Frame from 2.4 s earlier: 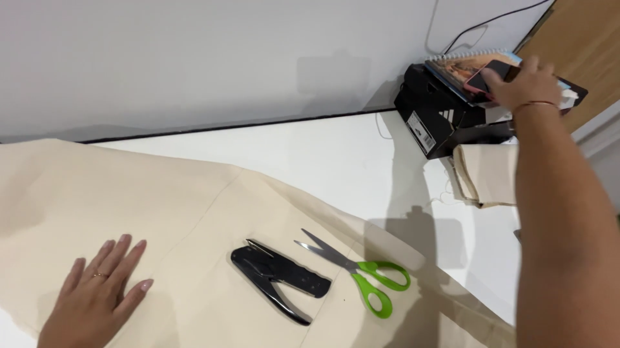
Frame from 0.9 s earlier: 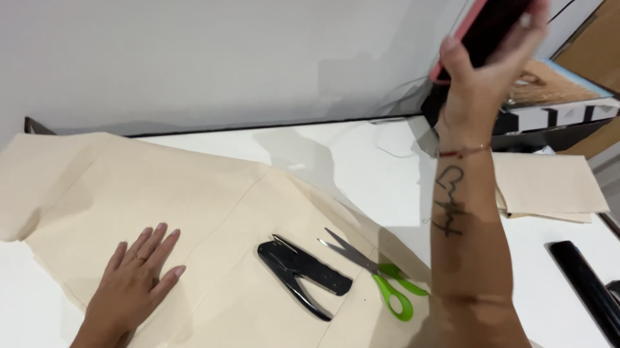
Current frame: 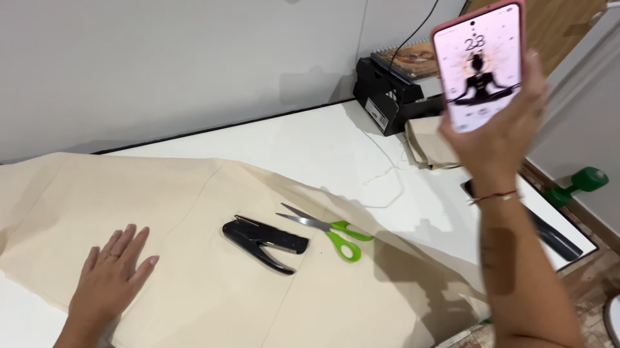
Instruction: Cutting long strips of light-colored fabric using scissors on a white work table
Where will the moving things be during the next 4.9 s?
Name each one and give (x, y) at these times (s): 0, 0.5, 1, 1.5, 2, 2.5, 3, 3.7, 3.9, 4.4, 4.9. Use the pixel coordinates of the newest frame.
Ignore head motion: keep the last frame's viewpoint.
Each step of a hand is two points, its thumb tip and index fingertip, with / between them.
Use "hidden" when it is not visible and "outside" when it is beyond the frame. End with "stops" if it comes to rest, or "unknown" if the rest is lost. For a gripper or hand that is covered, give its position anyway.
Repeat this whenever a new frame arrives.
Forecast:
smartphone in pink case: (480, 66) (604, 70) (480, 65) (427, 61) (411, 77) hidden hidden hidden hidden hidden hidden
green-handled scissors: (325, 227) (325, 227) (325, 227) (325, 227) (325, 227) (331, 235) (346, 229) outside outside outside outside
left hand: (153, 259)/(145, 228) (150, 258)/(143, 228) (156, 260)/(147, 229) (162, 257)/(152, 227) (161, 260)/(151, 231) (126, 304)/(117, 306) outside outside outside outside outside
right hand: (447, 105)/(537, 56) (538, 105)/outside (467, 109)/(519, 51) (427, 73)/(449, 53) (354, 189)/(341, 166) (351, 257)/(344, 226) (355, 263)/(343, 237) outside outside outside outside

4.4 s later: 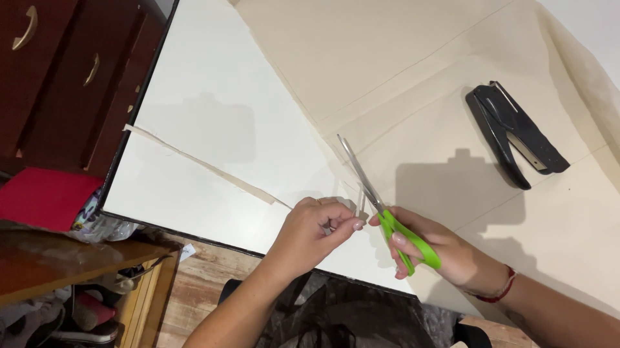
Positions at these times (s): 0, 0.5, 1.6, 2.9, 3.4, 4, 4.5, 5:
green-handled scissors: (380, 208) (382, 214) (370, 197) (350, 170) (336, 146) (334, 142) (320, 123) (316, 119)
left hand: (361, 222)/(352, 231) (360, 229)/(353, 237) (358, 236)/(344, 246) (354, 237)/(343, 246) stops
right hand: (390, 234)/(368, 226) (389, 242)/(372, 228) (376, 224)/(362, 216) (349, 193)/(341, 191) (337, 161)/(334, 175) (334, 162)/(326, 166) (321, 139)/(322, 156) (315, 137)/(319, 153)

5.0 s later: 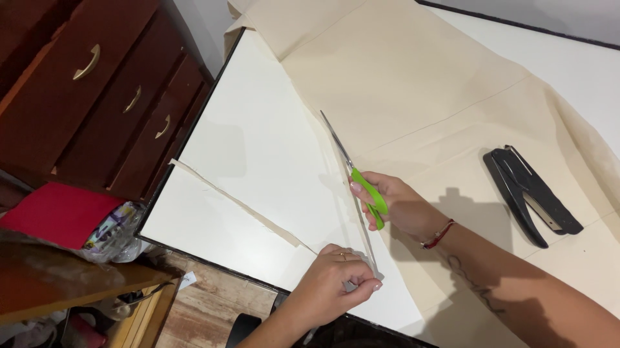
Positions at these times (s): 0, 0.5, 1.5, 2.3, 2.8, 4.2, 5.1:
green-handled scissors: (352, 168) (342, 149) (331, 131) (326, 131) (314, 112) (539, 152) outside
black stapler: (529, 194) (529, 194) (529, 194) (529, 194) (529, 194) (520, 197) (618, 311)
large cream fabric sheet: (450, 150) (450, 150) (450, 150) (450, 150) (450, 150) (450, 150) (458, 218)
thin cream fabric strip: (283, 234) (282, 234) (282, 236) (282, 238) (281, 240) (233, 195) (263, 246)
left hand: (379, 282)/(369, 290) (379, 285)/(368, 292) (381, 288)/(365, 295) (382, 293)/(368, 298) (383, 293)/(369, 299) (198, 183)/(193, 178) (464, 346)/(487, 301)
right hand: (349, 185)/(351, 198) (341, 158)/(335, 173) (331, 142)/(331, 158) (323, 145)/(332, 159) (312, 117)/(311, 134) (512, 184)/(542, 151) (601, 320)/outside

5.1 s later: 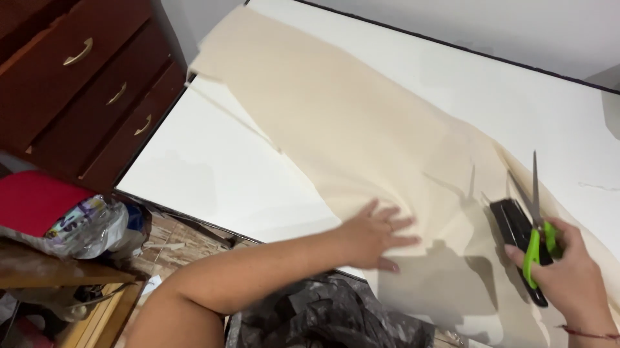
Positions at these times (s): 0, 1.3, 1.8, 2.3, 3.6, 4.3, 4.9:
green-handled scissors: (538, 227) (441, 126) (464, 31) outside (429, 61) (361, 105) (510, 24)
black stapler: (515, 237) (422, 171) stops
large cream fabric sheet: (397, 169) (339, 167) (345, 136) (354, 95) (346, 147) (334, 141) (373, 126)
left hand: (402, 275)/(423, 242) (200, 40)/(198, 40) unknown
right hand: (506, 248)/(545, 222) (430, 147)/(442, 126) (432, 52)/(443, 43) outside (412, 103)/(413, 82) (364, 141)/(361, 114) (484, 40)/(507, 31)

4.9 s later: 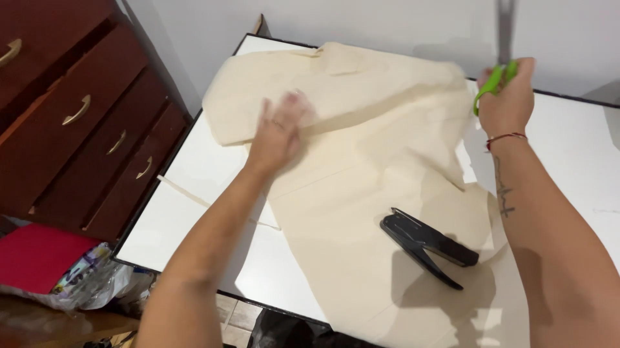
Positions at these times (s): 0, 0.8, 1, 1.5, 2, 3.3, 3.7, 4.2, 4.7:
green-handled scissors: (503, 66) (489, 284) (557, 324) (429, 175) (426, 198) outside outside outside outside
black stapler: (426, 245) (469, 288) (525, 332) (412, 190) stops
large cream fabric sheet: (373, 174) (405, 202) (420, 223) (411, 224) (398, 241) stops
thin cream fabric strip: (201, 202) (201, 202) (201, 202) (201, 202) (227, 263) (233, 281) stops
left hand: (296, 134)/(309, 110) (375, 228)/(382, 195) (366, 211)/(367, 179) (344, 185)/(347, 159) (347, 338)/(332, 324) outside outside outside outside
right hand: (478, 81)/(500, 73) (487, 322)/(492, 278) outside/(554, 322) (411, 210)/(435, 173) (419, 226)/(422, 192) outside outside outside outside

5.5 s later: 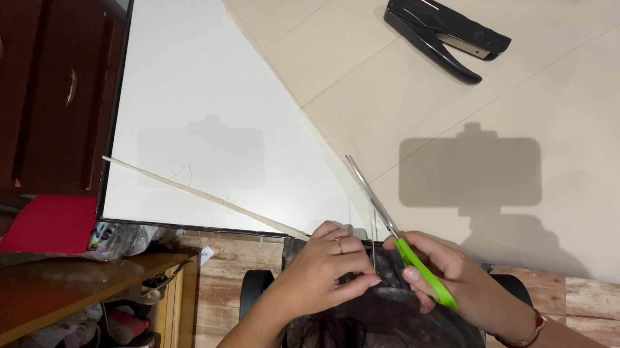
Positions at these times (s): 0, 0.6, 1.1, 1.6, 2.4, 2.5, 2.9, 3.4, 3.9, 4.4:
green-handled scissors: (397, 238) (388, 217) (386, 213) (378, 197) (378, 191) (376, 184) (358, 168) (357, 170) (346, 150) (344, 151)
thin cream fabric strip: (237, 209) (242, 211) (242, 212) (243, 213) (245, 214) (247, 215) (248, 219) stops
left hand: (380, 277)/(364, 277) (377, 278)/(362, 278) (374, 282)/(362, 283) (373, 285)/(358, 287) (367, 290)/(351, 290) (366, 290)/(351, 290) (366, 293)/(349, 293) (363, 297)/(345, 294) (360, 301)/(344, 297) (351, 310)/(346, 307)
right hand: (404, 271)/(384, 247) (395, 251)/(377, 225) (394, 245)/(378, 227) (388, 224)/(369, 207) (398, 222)/(372, 202) (373, 216)/(366, 195) (361, 193)/(351, 191) (359, 198)/(347, 188) (348, 169)/(338, 175) (345, 176)/(336, 174)

